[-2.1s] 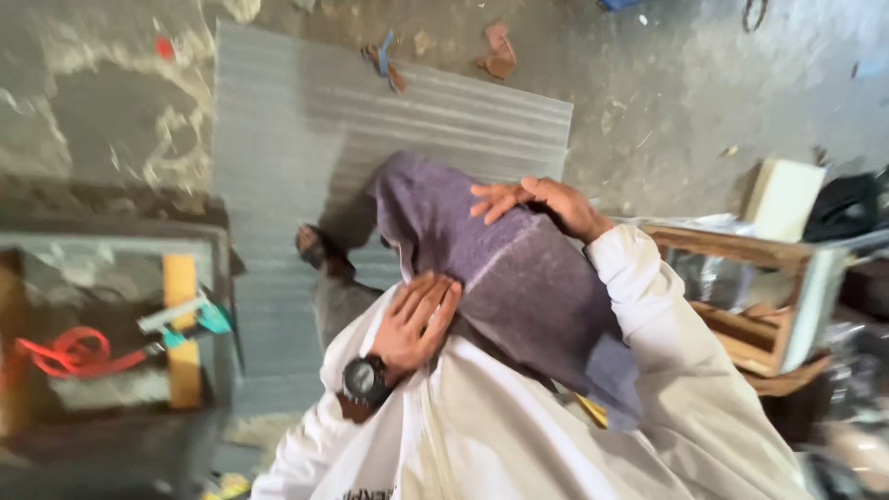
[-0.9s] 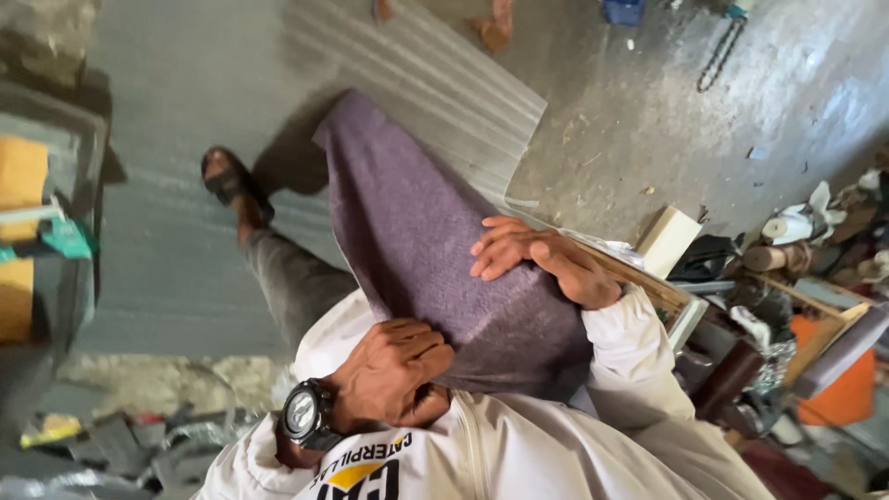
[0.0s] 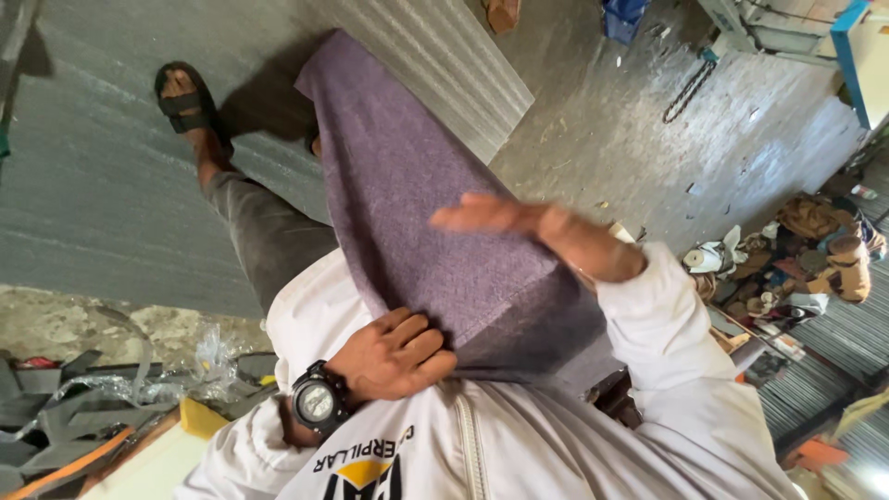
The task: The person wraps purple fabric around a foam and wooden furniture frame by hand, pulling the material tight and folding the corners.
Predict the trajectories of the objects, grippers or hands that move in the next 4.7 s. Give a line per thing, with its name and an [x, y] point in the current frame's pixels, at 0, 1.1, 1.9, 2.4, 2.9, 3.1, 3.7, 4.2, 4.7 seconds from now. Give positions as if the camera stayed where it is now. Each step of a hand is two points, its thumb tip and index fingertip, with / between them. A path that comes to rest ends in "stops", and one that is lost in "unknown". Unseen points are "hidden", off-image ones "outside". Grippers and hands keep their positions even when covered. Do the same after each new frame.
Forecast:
purple fabric cover: [438, 236] [514, 268] [510, 266] [505, 271] [488, 252] [478, 244] [516, 275] [516, 295] [512, 300]
foam-padded wooden frame: [451, 271] [501, 291] [488, 297] [483, 299] [470, 278] [460, 270] [502, 296] [508, 305] [505, 308]
left hand: [434, 368]/[430, 360] [412, 298]/[427, 291] [442, 296]/[448, 291] [436, 315]/[443, 300] [436, 312]/[455, 304] [439, 315]/[454, 310] [419, 322]/[437, 311] [373, 337]/[388, 322] [552, 276]/[550, 267]
right hand: [537, 218]/[450, 220] [476, 325]/[475, 305] [474, 318]/[474, 309] [473, 320]/[476, 305] [465, 323]/[485, 309] [476, 321]/[484, 307] [448, 336]/[456, 331] [372, 311]/[380, 300] [302, 351]/[306, 340]

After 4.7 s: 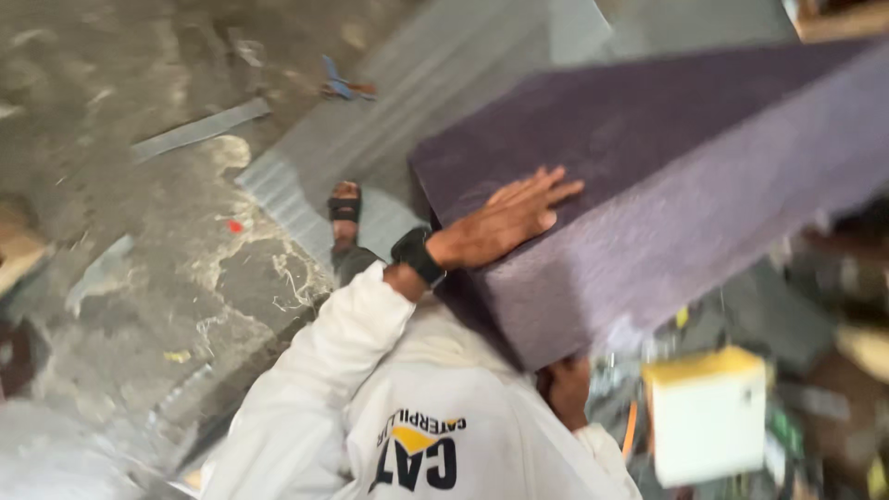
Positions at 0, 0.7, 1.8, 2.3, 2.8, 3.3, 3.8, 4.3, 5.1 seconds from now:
purple fabric cover: [639, 194] [570, 196] [628, 203] [622, 207] [645, 204] [631, 164] [640, 128] [644, 113] [656, 157]
foam-padded wooden frame: [639, 208] [566, 210] [624, 218] [618, 219] [640, 219] [625, 178] [662, 153] [642, 137] [669, 210]
left hand: [553, 221]/[579, 184] [504, 220]/[517, 190] [562, 148]/[548, 117] [588, 118]/[595, 84] [631, 224]/[626, 152] [580, 371]/[624, 346] [592, 308]/[573, 227] [484, 295]/[472, 249] [648, 234]/[638, 198]
right hand: [540, 357]/[541, 346] [592, 349]/[594, 329] [630, 316]/[613, 302] [627, 300]/[596, 292] [645, 279]/[606, 276] [626, 257]/[601, 250] [634, 218]/[630, 187] [696, 137]/[683, 117] [675, 209]/[665, 173]

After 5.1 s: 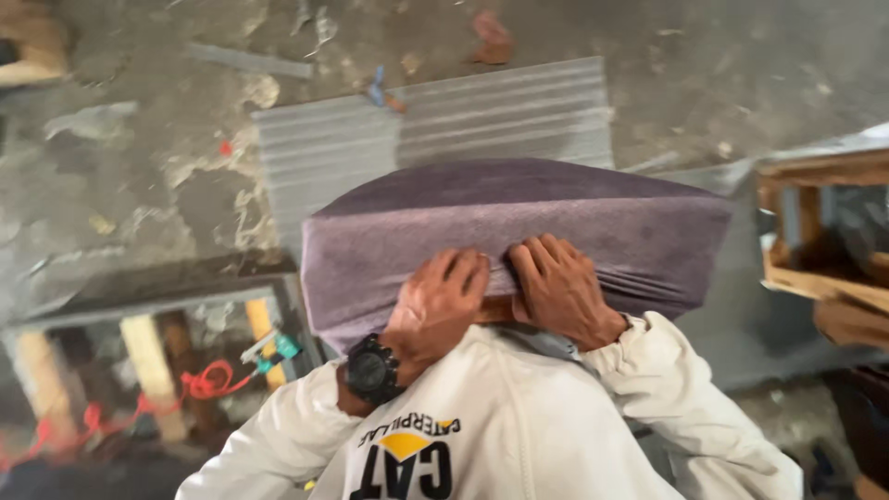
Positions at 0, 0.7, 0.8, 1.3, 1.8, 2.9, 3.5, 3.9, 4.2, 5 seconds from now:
purple fabric cover: [514, 233] [517, 217] [522, 205] [502, 196] [490, 182] [514, 201] [513, 212] [520, 221] [493, 242] [537, 208]
foam-padded wooden frame: [503, 285] [519, 257] [522, 245] [505, 230] [496, 212] [518, 232] [511, 242] [521, 249] [495, 269] [444, 292]
left hand: [473, 293]/[480, 258] [476, 284]/[477, 258] [488, 278]/[498, 246] [491, 261]/[487, 248] [486, 252]/[485, 246] [471, 298]/[484, 260] [389, 286]/[379, 258] [324, 344]/[309, 318] [304, 344]/[297, 325] [313, 251]/[312, 235]
right hand: [514, 291]/[515, 252] [530, 265]/[517, 241] [530, 261]/[519, 237] [520, 261]/[520, 244] [519, 256]/[510, 219] [534, 286]/[516, 256] [542, 294]/[514, 258] [527, 301]/[491, 264] [511, 308]/[490, 280] [502, 265]/[486, 229]

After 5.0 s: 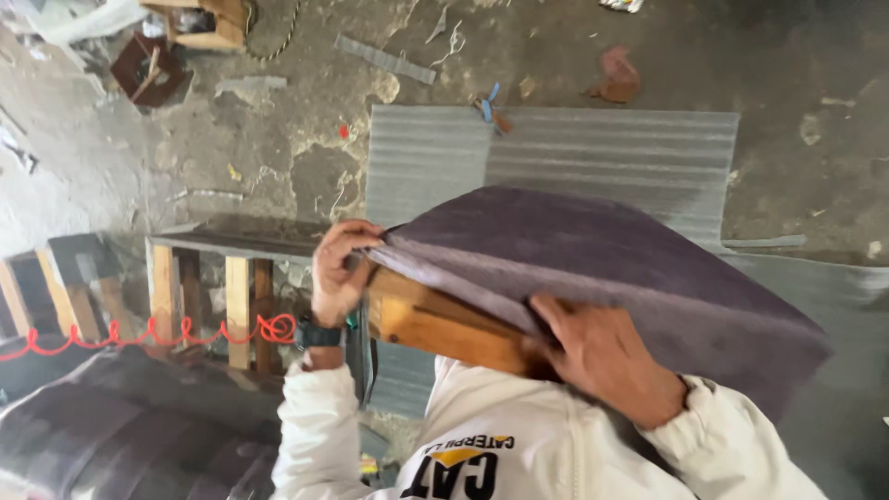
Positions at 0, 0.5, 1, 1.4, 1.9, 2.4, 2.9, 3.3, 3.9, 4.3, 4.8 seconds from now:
purple fabric cover: [597, 285] [513, 224] [450, 260] [419, 262] [424, 271] [432, 260] [429, 253] [402, 242] [429, 244] [439, 255] [456, 251]
foam-padded wooden frame: [479, 333] [427, 314] [421, 318] [398, 313] [387, 310] [382, 307] [390, 315] [375, 309] [407, 322] [415, 332] [434, 335]
left hand: [374, 255]/[378, 241] [354, 275]/[350, 250] [352, 295]/[359, 252] [385, 268]/[372, 237] [390, 273]/[408, 250] [393, 252]/[408, 237] [401, 292]/[403, 250] [385, 282]/[388, 251] [408, 256]/[423, 247] [404, 274]/[419, 258] [406, 278]/[431, 257]
right hand: [544, 327]/[540, 287] [395, 244]/[395, 196] [402, 231]/[399, 190] [417, 251]/[424, 210] [382, 308]/[392, 258] [404, 274]/[399, 254] [422, 292]/[407, 249] [404, 280]/[391, 258] [438, 261]/[445, 246] [445, 287]/[460, 271] [478, 281]/[499, 278]

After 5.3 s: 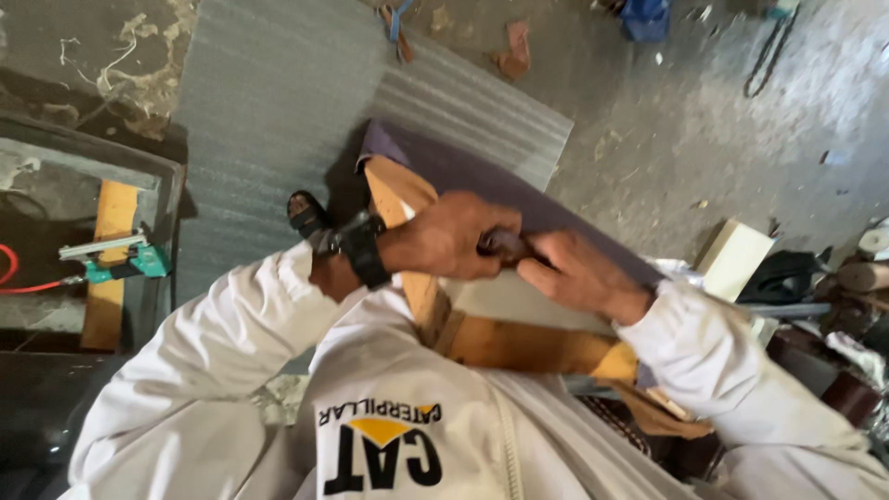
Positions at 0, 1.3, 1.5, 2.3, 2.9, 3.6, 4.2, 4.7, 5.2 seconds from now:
purple fabric cover: [528, 215] [531, 213] [531, 213] [516, 215] [492, 214] [503, 196] [511, 165] [525, 164] [524, 206]
foam-padded wooden frame: [500, 312] [495, 297] [495, 296] [493, 276] [492, 261] [505, 235] [515, 193] [524, 199] [496, 292]
left hand: [499, 263]/[504, 239] [505, 246]/[513, 219] [500, 244]/[511, 220] [449, 298]/[467, 272] [454, 329]/[464, 306] [465, 239]/[466, 224] [482, 213]/[480, 185] [416, 295]/[434, 261] [527, 152]/[531, 139]
right hand: [523, 268]/[528, 268] [500, 269]/[507, 244] [501, 258]/[523, 248] [496, 294]/[494, 280] [529, 231]/[534, 198] [516, 229]/[518, 207] [526, 199]/[532, 188] [509, 210]/[513, 191] [510, 234]/[553, 160]

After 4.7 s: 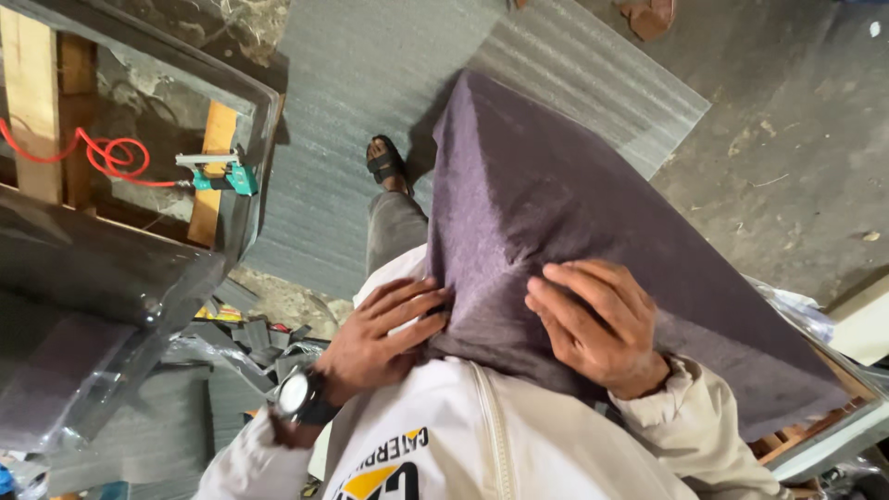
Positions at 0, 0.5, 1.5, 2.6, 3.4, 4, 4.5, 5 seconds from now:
purple fabric cover: [569, 243] [556, 287] [558, 278] [603, 310] [632, 284] [647, 279] [668, 326] [656, 319]
foam-padded wooden frame: [556, 285] [499, 364] [499, 361] [515, 349] [521, 350] [531, 349] [527, 350] [523, 343]
left hand: [415, 343]/[438, 319] [577, 229]/[586, 216] [487, 286]/[500, 273] [555, 297]/[586, 237] [621, 225]/[669, 181] [579, 303]/[593, 309] [631, 305]/[644, 277] [608, 306]/[628, 265]
right hand: [529, 299]/[535, 287] [530, 314]/[608, 245] [574, 265]/[569, 242] [582, 352]/[615, 292] [656, 334]/[679, 327] [635, 347]/[701, 318] [647, 361]/[685, 337] [628, 344]/[657, 319]

